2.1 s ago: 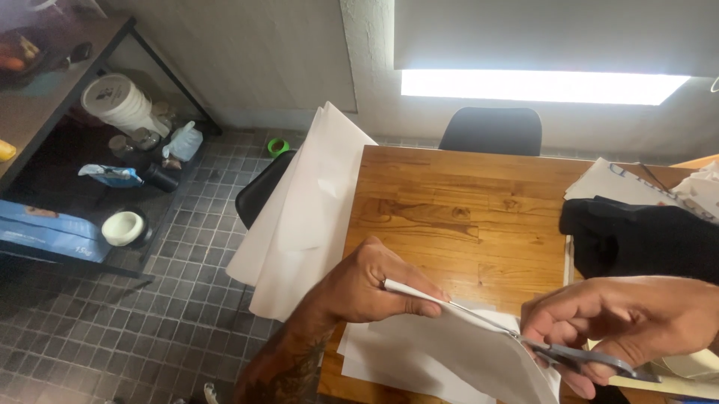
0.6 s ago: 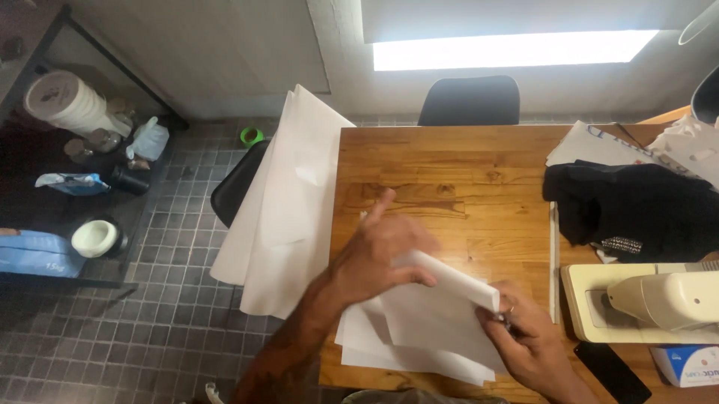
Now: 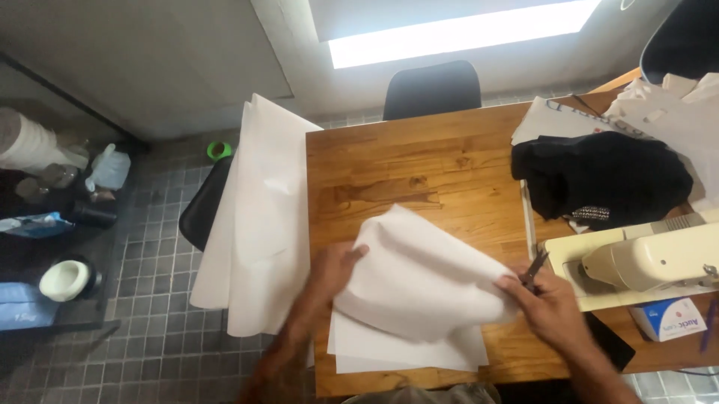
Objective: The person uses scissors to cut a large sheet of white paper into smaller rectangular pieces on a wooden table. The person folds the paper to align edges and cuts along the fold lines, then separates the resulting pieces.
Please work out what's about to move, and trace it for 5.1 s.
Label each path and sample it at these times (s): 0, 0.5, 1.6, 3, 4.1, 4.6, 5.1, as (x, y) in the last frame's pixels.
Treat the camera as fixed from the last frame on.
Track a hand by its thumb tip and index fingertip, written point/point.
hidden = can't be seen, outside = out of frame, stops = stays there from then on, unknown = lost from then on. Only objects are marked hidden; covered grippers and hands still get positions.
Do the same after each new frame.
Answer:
metal scissors: (534, 270) hidden (442, 398) (426, 360) (425, 358) (423, 348) (421, 339)
white paper sheet with fold crease: (418, 275) (410, 296) (411, 300) (407, 302) stops
left hand: (366, 245)/(354, 266) (346, 252)/(333, 240) (413, 334)/(419, 335) (416, 338)/(433, 350) (412, 335)/(426, 345) (413, 337)/(429, 351) (423, 337)/(426, 344)
right hand: (505, 280)/(496, 275) (459, 328)/(454, 328) outside (432, 375)/(425, 378) (427, 372)/(421, 372) (425, 366)/(419, 363) (422, 355)/(416, 350)

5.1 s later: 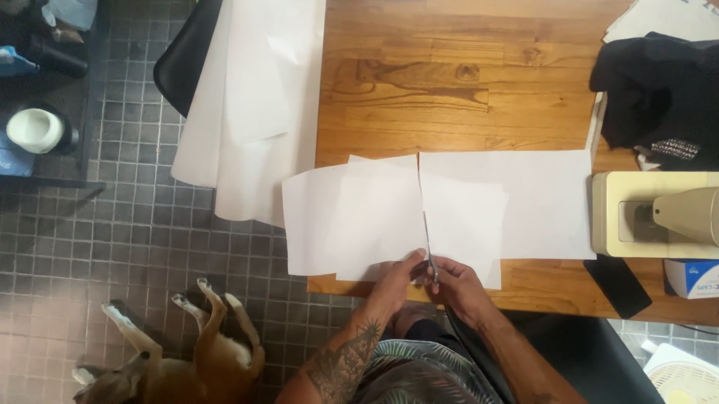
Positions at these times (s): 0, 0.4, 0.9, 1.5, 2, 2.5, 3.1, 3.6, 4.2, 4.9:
metal scissors: (429, 252) (430, 253) (431, 240) (432, 236) (433, 236) (430, 233) (434, 245) (435, 239) (433, 230) (494, 248)
white paper sheet with fold crease: (418, 211) (416, 209) (355, 212) (357, 214) (356, 217) (354, 218) (356, 213) (358, 215) (358, 216) (366, 221)
left hand: (431, 251)/(431, 258) (430, 250)/(427, 254) (426, 249)/(428, 252) (429, 247)/(432, 250) (428, 249)/(429, 249) (429, 246)/(429, 248) (427, 244)/(427, 249) (430, 248)/(431, 254) (429, 247)/(428, 251) (420, 256)/(419, 279)
right hand: (428, 269)/(421, 263) (433, 270)/(425, 272) (431, 252)/(422, 251) (432, 243)/(421, 242) (429, 237)/(419, 236) (425, 234)/(415, 234) (434, 255)/(425, 250) (434, 245)/(425, 245) (428, 232)/(420, 231) (463, 258)/(464, 258)

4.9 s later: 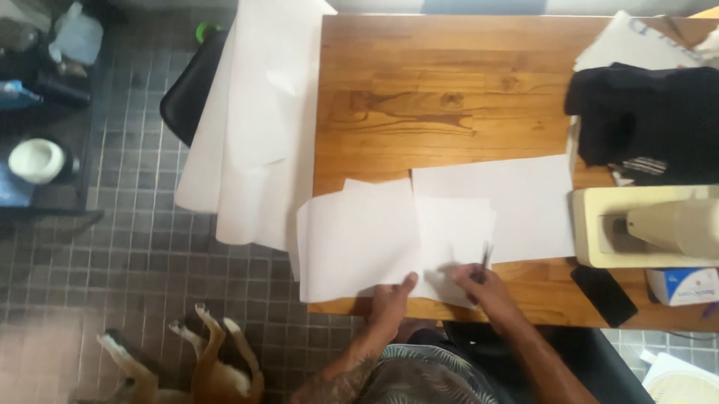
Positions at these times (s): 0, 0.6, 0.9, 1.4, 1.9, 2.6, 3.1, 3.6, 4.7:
metal scissors: (483, 264) (555, 250) (521, 253) (459, 246) (525, 258) (531, 279) stops
white paper sheet with fold crease: (362, 241) (472, 235) (463, 235) (469, 228) (463, 225) (463, 223) (463, 221) (451, 223) (440, 217)
flat rectangular white paper piece: (494, 210) (494, 210) (494, 210) (494, 210) (494, 210) (518, 194) (505, 197) (518, 191) (493, 135)
left hand: (414, 274)/(414, 296) (396, 252)/(389, 233) (419, 240)/(407, 237) (441, 226)/(434, 233) (432, 222)/(418, 230) (433, 218)/(419, 225) (435, 217)/(421, 224) (419, 216)/(416, 223) (409, 215)/(400, 215)
right hand: (455, 274)/(456, 275) (537, 262)/(541, 264) (526, 258)/(527, 253) (446, 257)/(448, 239) (529, 271)/(535, 262) (477, 239)/(484, 211) (474, 240)/(480, 212) (524, 210)/(530, 192) (466, 202)/(470, 204)

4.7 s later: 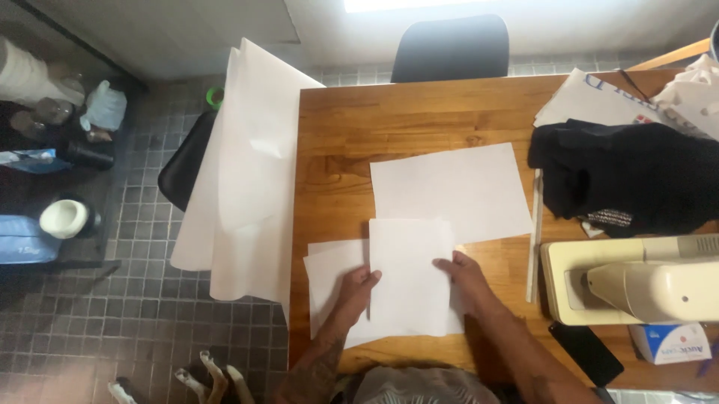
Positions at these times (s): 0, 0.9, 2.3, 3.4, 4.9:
white paper sheet with fold crease: (410, 276) (426, 309) (442, 313) (453, 346) (384, 285)
left hand: (381, 274)/(376, 272) (424, 266)/(423, 232) (389, 266)/(384, 250) (463, 310)/(459, 301) (437, 182)/(423, 187)
right hand: (431, 262)/(436, 263) (455, 283)/(459, 277) (503, 276)/(500, 265) (458, 306)/(458, 295) (447, 332)/(453, 345)

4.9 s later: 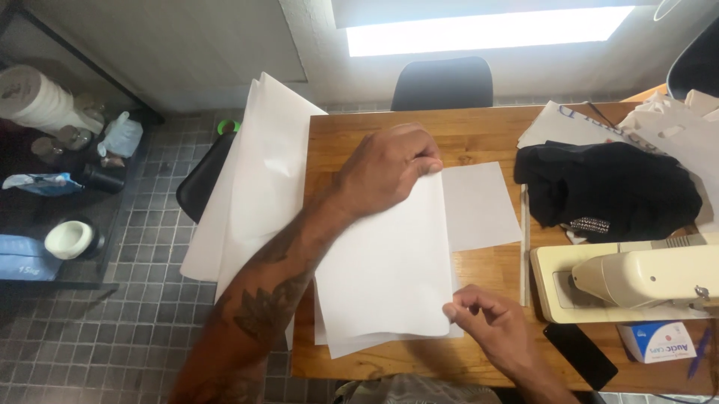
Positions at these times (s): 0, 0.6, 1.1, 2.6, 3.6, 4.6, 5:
white paper sheet with fold crease: (391, 258) (394, 256) (397, 264) (396, 272) (422, 275) stops
left hand: (436, 162)/(425, 166) (421, 158)/(412, 166) (415, 170)/(408, 178) (420, 187)/(419, 191) (409, 305)/(400, 323) (404, 314)/(395, 324) (392, 311)/(376, 317)
right hand: (447, 308)/(453, 321) (464, 309)/(468, 331) (463, 316)/(468, 337) (454, 329)/(457, 337) (452, 328)/(451, 336) (449, 334)/(450, 333) (451, 333)/(451, 330)

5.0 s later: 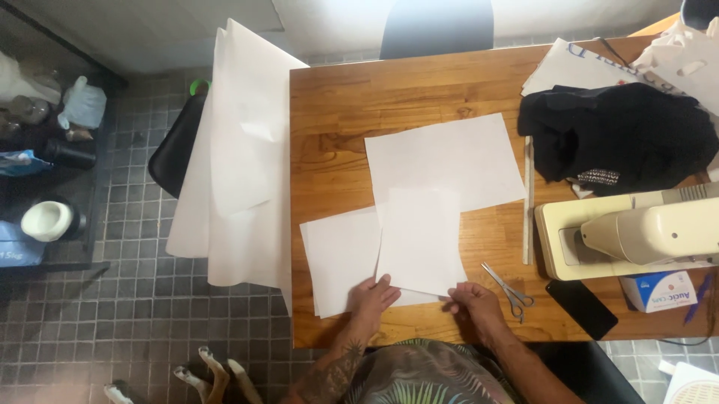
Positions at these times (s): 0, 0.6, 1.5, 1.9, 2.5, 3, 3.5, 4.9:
white paper sheet with fold crease: (420, 242) (435, 256) (410, 270) (418, 274) (427, 280) (421, 297) (423, 272) (412, 258)
left hand: (391, 277)/(375, 282) (397, 286)/(391, 274) (368, 299)/(365, 320) (376, 311)/(376, 321) (372, 303)/(374, 278) (376, 301)/(378, 292) (376, 307)/(375, 276) (373, 298)/(375, 292)
right hand: (452, 294)/(452, 291) (500, 249)/(494, 245) (467, 288)/(463, 261) (470, 296)/(467, 256) (484, 297)/(477, 259) (472, 296)/(464, 283) (484, 305)/(481, 270) (457, 304)/(446, 294)

